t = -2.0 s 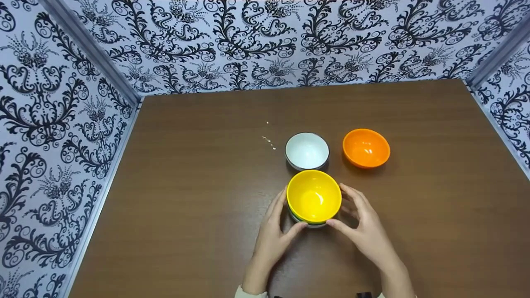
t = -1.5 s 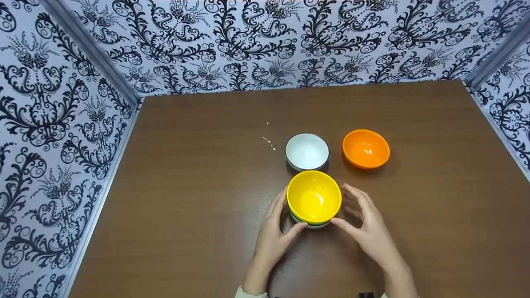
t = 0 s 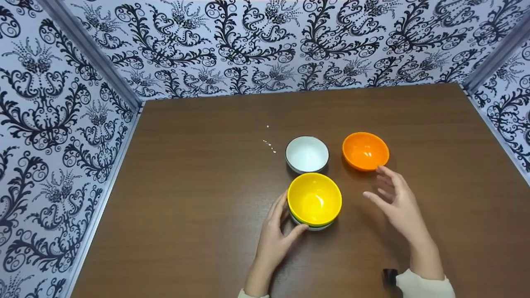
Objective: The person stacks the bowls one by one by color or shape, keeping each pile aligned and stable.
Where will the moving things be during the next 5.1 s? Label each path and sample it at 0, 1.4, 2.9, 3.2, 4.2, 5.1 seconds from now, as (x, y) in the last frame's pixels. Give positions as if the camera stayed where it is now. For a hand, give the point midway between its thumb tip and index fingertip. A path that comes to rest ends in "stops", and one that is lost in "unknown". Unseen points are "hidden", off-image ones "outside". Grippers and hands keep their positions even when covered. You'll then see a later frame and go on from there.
right hand: (373, 183) (387, 159) (382, 157) (384, 157) (387, 158) (381, 154)

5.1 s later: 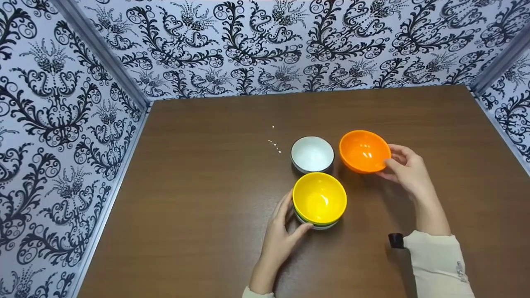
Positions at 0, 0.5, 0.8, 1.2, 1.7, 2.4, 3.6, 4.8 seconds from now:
orange bowl: (364, 151) (359, 154) (356, 155) (350, 158) (342, 163) (330, 173) (323, 190) (321, 195)
right hand: (386, 154) (381, 155) (377, 156) (372, 157) (363, 158) (352, 165) (343, 176) (341, 182)

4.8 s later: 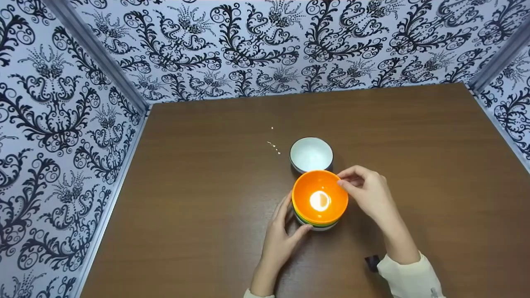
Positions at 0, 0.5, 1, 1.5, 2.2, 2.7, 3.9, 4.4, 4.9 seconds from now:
right hand: (340, 183) (340, 184) (343, 176) (346, 166) (340, 165) (334, 162) (333, 160) (335, 160) (340, 154)

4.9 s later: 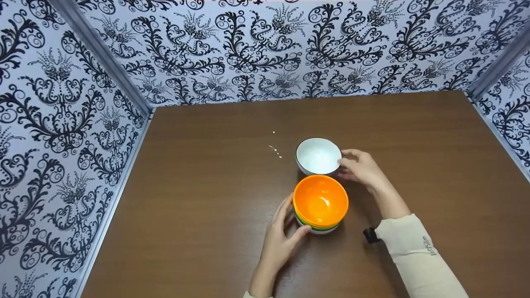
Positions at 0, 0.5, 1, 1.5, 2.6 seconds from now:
white bowl with dark rim: (319, 157) (323, 153) (323, 152) (322, 162) (322, 186)
left hand: (303, 209) (298, 202) (295, 186) (304, 179) (304, 195)
right hand: (341, 159) (345, 154) (348, 151) (346, 160) (339, 193)

